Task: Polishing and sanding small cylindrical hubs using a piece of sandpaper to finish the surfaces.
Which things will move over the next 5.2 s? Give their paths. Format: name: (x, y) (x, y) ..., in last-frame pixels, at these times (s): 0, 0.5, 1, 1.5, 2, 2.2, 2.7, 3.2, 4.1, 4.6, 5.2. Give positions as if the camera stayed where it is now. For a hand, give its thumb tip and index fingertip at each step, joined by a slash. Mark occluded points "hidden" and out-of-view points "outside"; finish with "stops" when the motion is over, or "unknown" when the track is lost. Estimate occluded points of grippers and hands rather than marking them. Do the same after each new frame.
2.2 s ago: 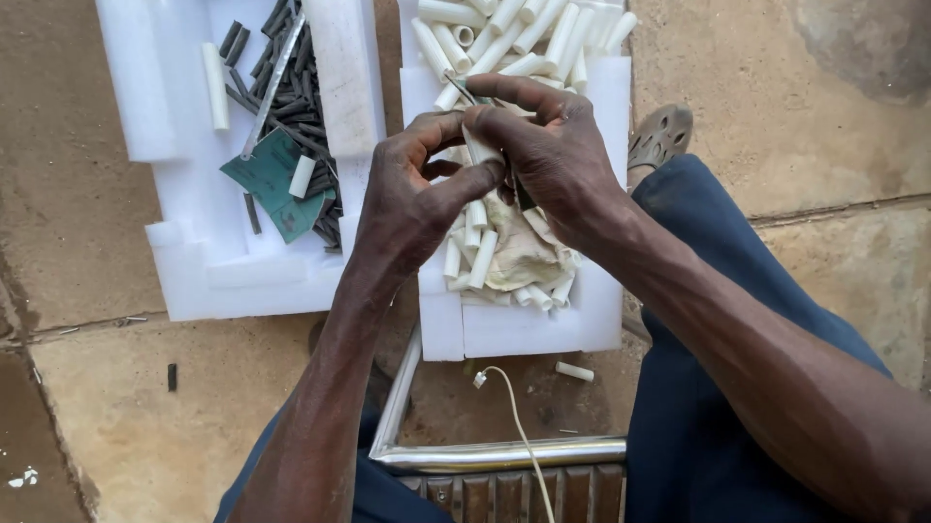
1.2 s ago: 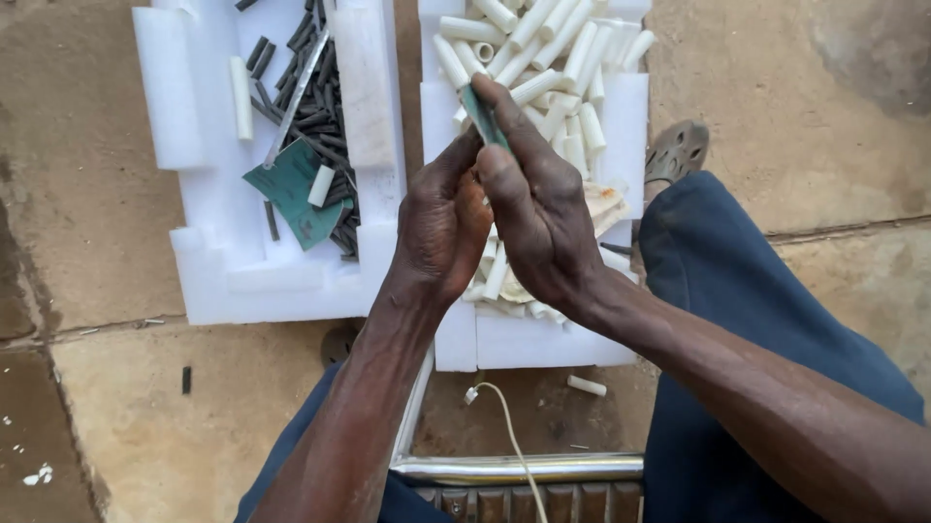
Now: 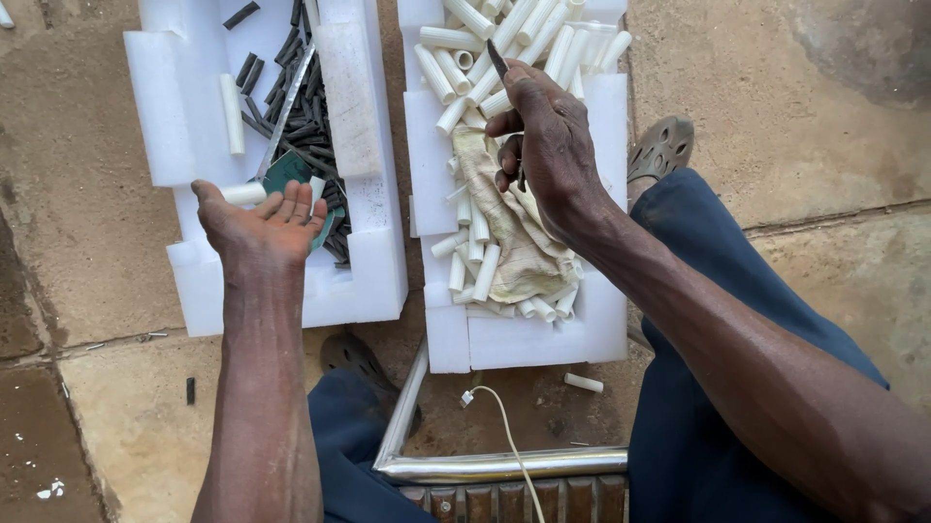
folded green sandpaper: (498, 62) (547, 14) (524, 10) (465, 113) (412, 204) (404, 229) (410, 178) (423, 187) (392, 227) (455, 152) (417, 182)
white cylindrical hub: (243, 193) (286, 233) stops
white cylindrical hub: hidden hidden hidden (438, 183) (398, 174) (401, 180) (419, 193) (396, 200) (422, 177) (441, 199) (398, 199)
left hand: (193, 186)/(281, 199) (486, 218)/(484, 240) (469, 235)/(463, 224) (406, 172)/(412, 207) (381, 156)/(406, 169) (387, 154)/(408, 153) (399, 154)/(429, 153) (347, 142)/(422, 150) (358, 149)/(438, 151) (407, 138)/(462, 141) (349, 149)/(431, 151)
right hand: (515, 82)/(490, 64) (568, 28)/(535, 44) (547, 32)/(526, 20) (455, 138)/(445, 119) (407, 215)/(403, 181) (400, 235)/(392, 188) (426, 187)/(417, 173) (411, 207)/(427, 167) (385, 259)/(371, 197) (434, 172)/(452, 132) (413, 208)/(407, 154)

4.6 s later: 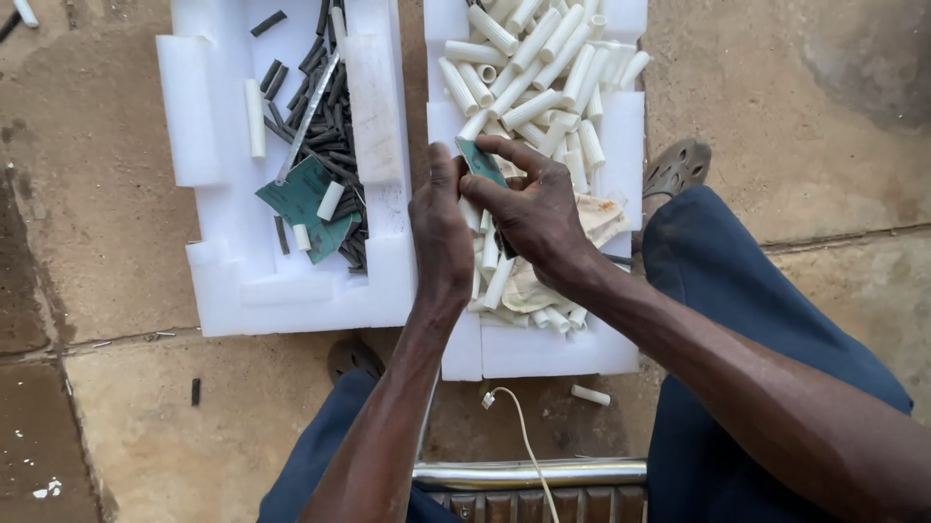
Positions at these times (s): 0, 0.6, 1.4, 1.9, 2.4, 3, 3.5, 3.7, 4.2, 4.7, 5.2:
folded green sandpaper: (482, 163) (447, 190) (456, 183) (466, 171) (466, 178) (470, 172) (466, 173) (416, 226) (469, 183) (485, 184) (440, 215)
white cylindrical hub: (468, 208) (423, 206) (429, 209) (461, 201) (434, 198) (437, 194) (425, 193) (447, 179) (450, 204) (463, 181) (464, 173)
left hand: (441, 147)/(490, 152) (377, 157)/(457, 160) (383, 152)/(444, 175) (418, 147)/(481, 173) (376, 154)/(457, 165) (364, 134)/(470, 149) (344, 135)/(459, 151) (374, 150)/(467, 158) (400, 145)/(455, 172) (427, 146)/(495, 183) (392, 147)/(475, 145)
right hand: (461, 182)/(479, 143) (443, 215)/(438, 163) (440, 198)/(439, 140) (467, 193)/(463, 158) (455, 188)/(457, 139) (463, 181)/(458, 136) (458, 183)/(446, 138) (414, 255)/(405, 186) (457, 198)/(464, 153) (469, 189)/(456, 154) (425, 231)/(418, 168)

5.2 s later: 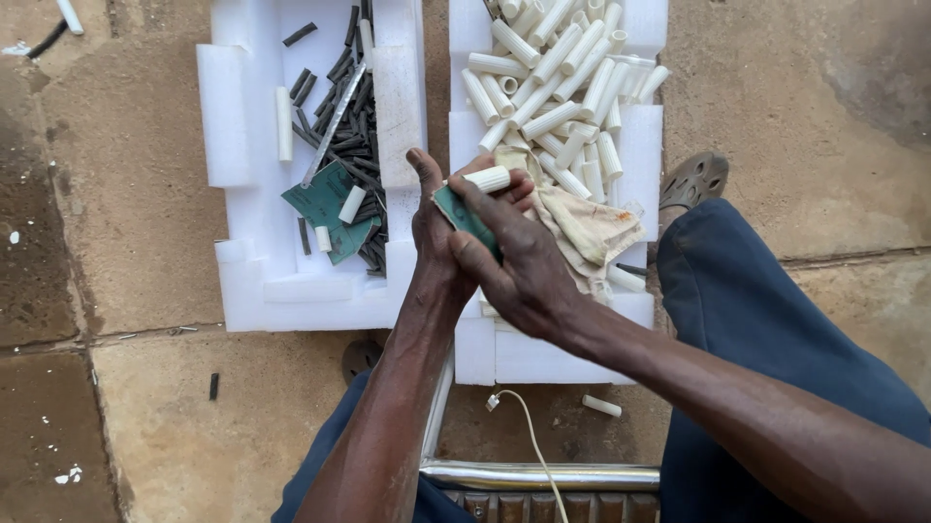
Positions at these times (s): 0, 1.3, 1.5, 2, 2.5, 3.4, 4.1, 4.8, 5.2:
folded green sandpaper: (464, 219) (523, 178) (530, 174) (508, 153) (518, 158) (547, 162) (524, 150) (544, 161) (540, 176)
white cylindrical hub: (486, 180) (488, 189) (510, 193) (491, 161) (485, 159) (522, 174) (494, 164) (524, 171) (511, 172)
left hand: (419, 153)/(497, 154) (440, 144)/(508, 143) (491, 158)/(517, 160) (498, 161)/(507, 139) (467, 143)/(507, 144) (537, 176)/(545, 142) (491, 164)/(523, 144) (537, 172)/(544, 146) (529, 177)/(533, 154)
right hand: (450, 234)/(445, 174) (499, 166)/(516, 133) (502, 165)/(522, 133) (506, 159)/(504, 133) (500, 169)/(507, 108) (526, 151)/(532, 122) (516, 161)/(512, 119) (532, 146)/(536, 115) (521, 148)/(507, 121)

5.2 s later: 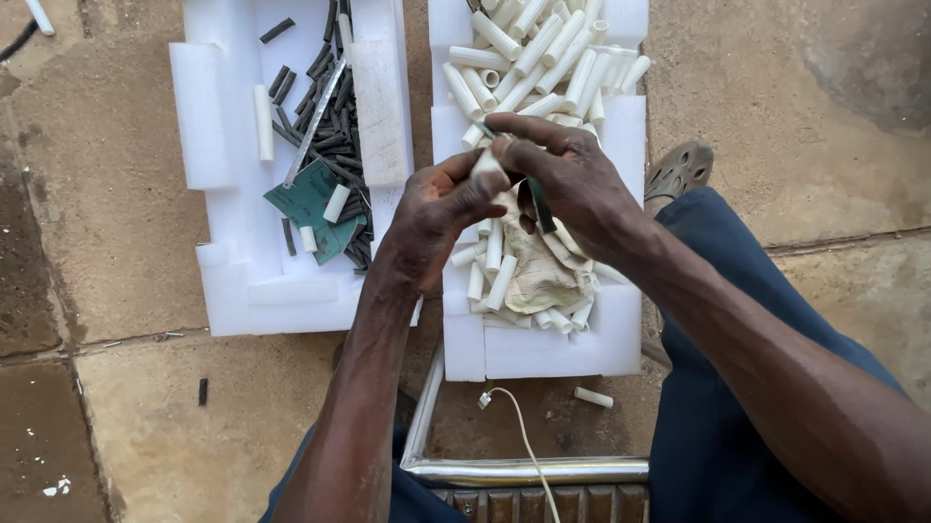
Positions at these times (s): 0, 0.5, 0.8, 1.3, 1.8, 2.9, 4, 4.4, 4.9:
folded green sandpaper: (518, 171) (485, 154) (487, 150) (515, 139) (513, 175) (491, 151) (487, 150) (503, 134) (532, 160)
white cylindrical hub: (489, 169) (464, 143) (465, 142) (488, 145) (500, 189) (470, 143) (465, 144) (473, 142) (514, 175)
left hand: (506, 174)/(511, 150) (469, 142)/(504, 141) (467, 136)/(505, 129) (480, 149)/(514, 135) (530, 206)/(512, 148) (475, 139)/(510, 133) (465, 157)/(501, 128) (456, 154)/(497, 140) (542, 223)/(524, 143)
right hand: (498, 144)/(483, 116) (478, 172)/(480, 106) (470, 176)/(473, 113) (507, 131)/(505, 91) (485, 172)/(485, 134) (483, 166)/(485, 107) (481, 187)/(493, 109) (494, 158)/(510, 92) (508, 143)/(515, 118)

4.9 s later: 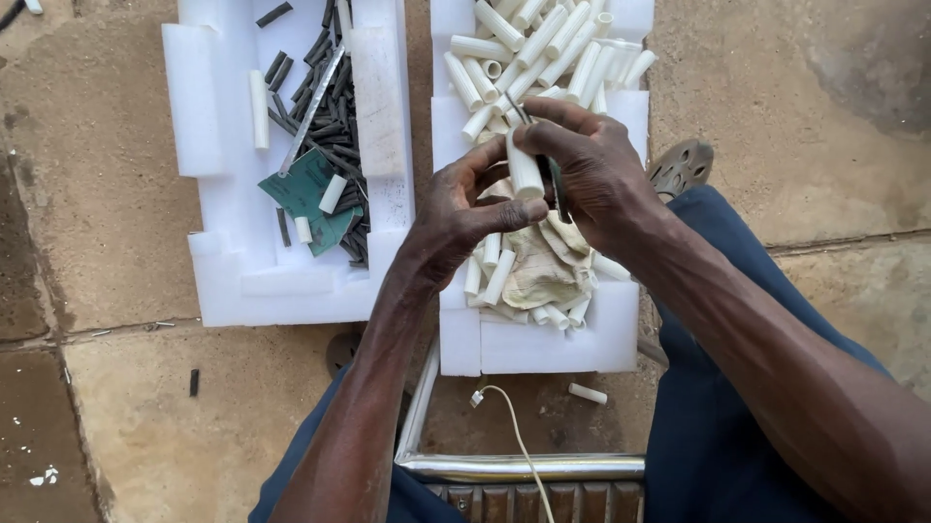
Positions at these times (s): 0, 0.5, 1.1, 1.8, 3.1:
folded green sandpaper: (541, 150) (517, 108) (518, 113) (509, 112) (547, 64)
white cylindrical hub: (524, 164) (492, 138) (489, 128) (495, 145) (298, 129)
left hand: (552, 214)/(534, 132) (481, 146)/(495, 163) (471, 140)/(515, 146) (504, 159)/(526, 125) (269, 134)/(339, 125)
right hand: (518, 131)/(525, 107) (522, 131)/(513, 72) (517, 132)/(518, 74) (513, 130)/(501, 90) (558, 85)/(555, 60)

